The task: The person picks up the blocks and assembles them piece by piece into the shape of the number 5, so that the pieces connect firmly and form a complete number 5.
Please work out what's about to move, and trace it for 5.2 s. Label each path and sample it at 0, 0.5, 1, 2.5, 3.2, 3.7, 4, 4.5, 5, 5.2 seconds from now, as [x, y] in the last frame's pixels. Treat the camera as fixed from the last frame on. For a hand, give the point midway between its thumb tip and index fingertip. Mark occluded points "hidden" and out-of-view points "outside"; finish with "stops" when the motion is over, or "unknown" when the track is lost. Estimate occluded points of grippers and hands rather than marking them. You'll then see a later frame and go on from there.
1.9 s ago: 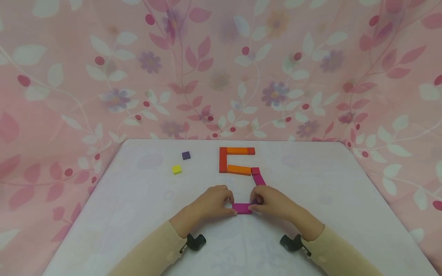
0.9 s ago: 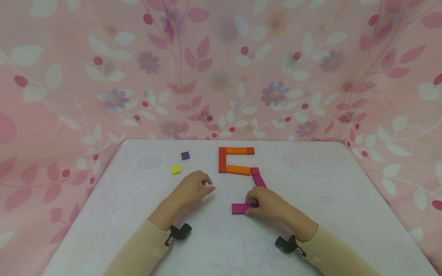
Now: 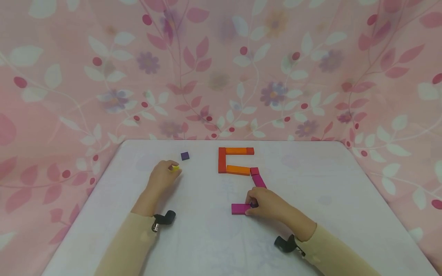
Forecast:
yellow square block: [175, 169] [176, 169] [181, 175] [214, 201] [222, 205] [225, 206] stops
left hand: [177, 169] [174, 170] [180, 176] [213, 203] [222, 206] [225, 208] stops

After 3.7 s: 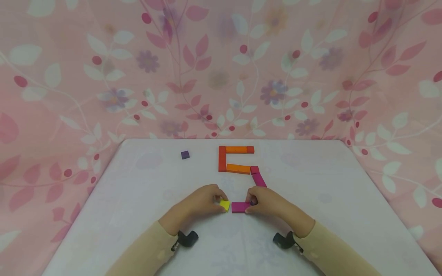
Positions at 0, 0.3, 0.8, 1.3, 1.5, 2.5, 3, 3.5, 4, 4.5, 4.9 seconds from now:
left hand: [225, 207] [226, 207] [226, 208] [226, 207] [226, 207] [226, 207] [225, 204] [210, 184] [192, 162] [184, 153] [183, 153]

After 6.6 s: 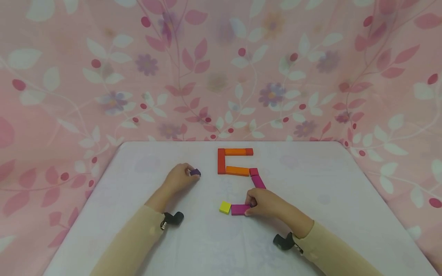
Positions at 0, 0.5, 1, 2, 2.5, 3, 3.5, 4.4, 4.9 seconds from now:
dark purple square block: [195, 172] [202, 181] [209, 190] [212, 195] [212, 195] [216, 200] stops
left hand: [194, 174] [202, 184] [209, 193] [213, 198] [211, 197] [215, 202] [216, 203] [216, 204] [220, 207]

